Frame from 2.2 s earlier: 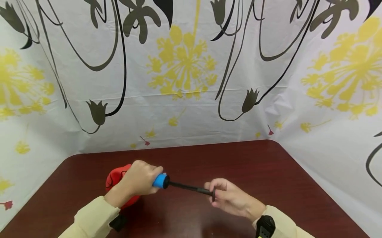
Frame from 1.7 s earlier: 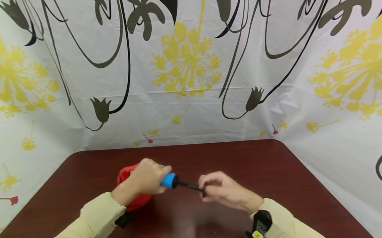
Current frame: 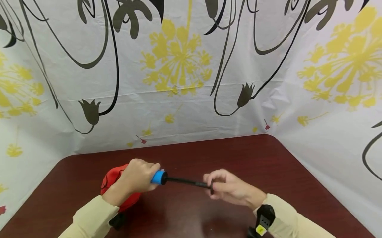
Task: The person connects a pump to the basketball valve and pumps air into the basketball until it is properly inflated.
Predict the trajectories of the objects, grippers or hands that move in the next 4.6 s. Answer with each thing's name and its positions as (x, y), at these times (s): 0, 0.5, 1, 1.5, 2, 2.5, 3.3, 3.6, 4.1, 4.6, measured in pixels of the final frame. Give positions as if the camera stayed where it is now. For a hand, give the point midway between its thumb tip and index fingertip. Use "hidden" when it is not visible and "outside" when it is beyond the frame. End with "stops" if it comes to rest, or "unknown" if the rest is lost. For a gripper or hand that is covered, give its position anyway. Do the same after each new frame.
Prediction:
small red basketball: (119, 186) (131, 189) (138, 177) (121, 182) (129, 188) (139, 187) (142, 184) (131, 188) (136, 187) (118, 181)
blue hand pump with black plunger: (149, 176) (156, 178) (162, 177) (154, 177) (157, 178) (160, 179) (165, 182) (157, 178) (164, 175) (152, 173)
left hand: (161, 176) (166, 178) (175, 177) (167, 177) (167, 178) (172, 180) (178, 181) (169, 179) (173, 176) (164, 175)
right hand: (213, 185) (194, 187) (191, 190) (215, 189) (193, 186) (187, 187) (191, 193) (205, 190) (191, 181) (215, 183)

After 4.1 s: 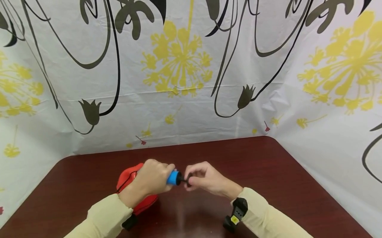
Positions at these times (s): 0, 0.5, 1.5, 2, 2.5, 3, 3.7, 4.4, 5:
small red basketball: (136, 188) (118, 182) (133, 185) (123, 182) (131, 184) (131, 180) (134, 178) (122, 178) (119, 180)
blue hand pump with black plunger: (164, 176) (153, 174) (164, 175) (158, 176) (164, 178) (164, 175) (164, 175) (155, 175) (152, 172)
left hand: (174, 178) (164, 176) (175, 178) (170, 177) (174, 180) (174, 176) (174, 177) (167, 177) (165, 174)
right hand: (192, 182) (216, 185) (197, 180) (221, 182) (211, 185) unknown

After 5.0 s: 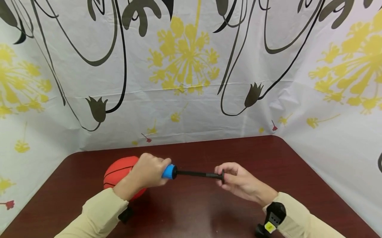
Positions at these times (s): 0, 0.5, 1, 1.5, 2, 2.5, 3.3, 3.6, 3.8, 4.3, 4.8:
small red basketball: (125, 178) (135, 184) (132, 185) (119, 183) (135, 179) (138, 175) (137, 179) (129, 181) (130, 178) (132, 185) (132, 185)
blue hand pump with black plunger: (159, 171) (169, 176) (169, 175) (158, 174) (172, 171) (174, 168) (173, 177) (165, 176) (168, 174) (165, 177) (170, 175)
left hand: (171, 172) (179, 176) (180, 177) (171, 175) (182, 172) (187, 171) (184, 180) (177, 177) (180, 176) (177, 179) (181, 177)
right hand: (222, 176) (210, 179) unknown

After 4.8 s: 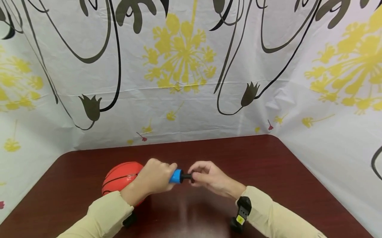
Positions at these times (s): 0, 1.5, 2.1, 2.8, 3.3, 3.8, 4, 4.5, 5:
small red basketball: (125, 185) (125, 180) (127, 181) (126, 181) (125, 181) (126, 180) (130, 177) (134, 174) (127, 173)
right hand: (195, 175) (197, 177) (211, 181) (222, 171) (226, 174) (202, 174) (216, 174) (204, 177) (227, 177)

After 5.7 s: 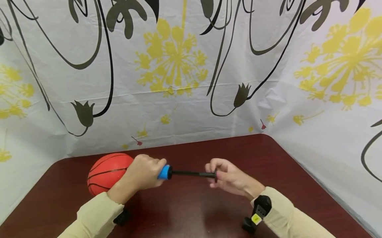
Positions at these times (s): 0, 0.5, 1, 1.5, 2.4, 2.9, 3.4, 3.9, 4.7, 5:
small red basketball: (112, 177) (120, 184) (129, 175) (113, 176) (116, 186) (117, 190) (120, 184) (108, 187) (111, 187) (123, 188)
blue hand pump with black plunger: (152, 171) (153, 176) (160, 179) (152, 174) (156, 174) (152, 177) (159, 178) (150, 179) (149, 180) (160, 180)
left hand: (165, 172) (165, 178) (172, 183) (166, 176) (168, 174) (166, 176) (171, 180) (165, 181) (165, 182) (173, 182)
right hand: (216, 173) (203, 179) (192, 189) (216, 181) (204, 169) (214, 173) (191, 180) (206, 183) (207, 184) (193, 183)

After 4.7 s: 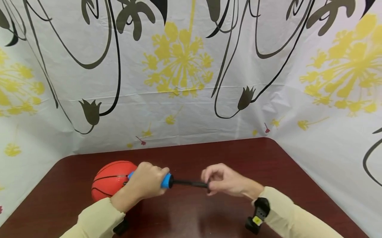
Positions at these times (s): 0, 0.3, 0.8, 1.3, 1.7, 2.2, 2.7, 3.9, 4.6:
small red basketball: (116, 184) (128, 186) (121, 181) (122, 185) (125, 178) (115, 181) (125, 190) (128, 182) (145, 167)
blue hand pump with black plunger: (153, 178) (164, 179) (160, 175) (157, 175) (166, 173) (157, 173) (164, 185) (170, 187) (181, 174)
left hand: (168, 181) (176, 182) (174, 176) (171, 175) (179, 176) (171, 175) (177, 185) (185, 189) (174, 170)
right hand: (211, 185) (196, 183) (207, 176) (220, 173) (200, 176) (220, 176) (209, 190) (190, 197) (193, 184)

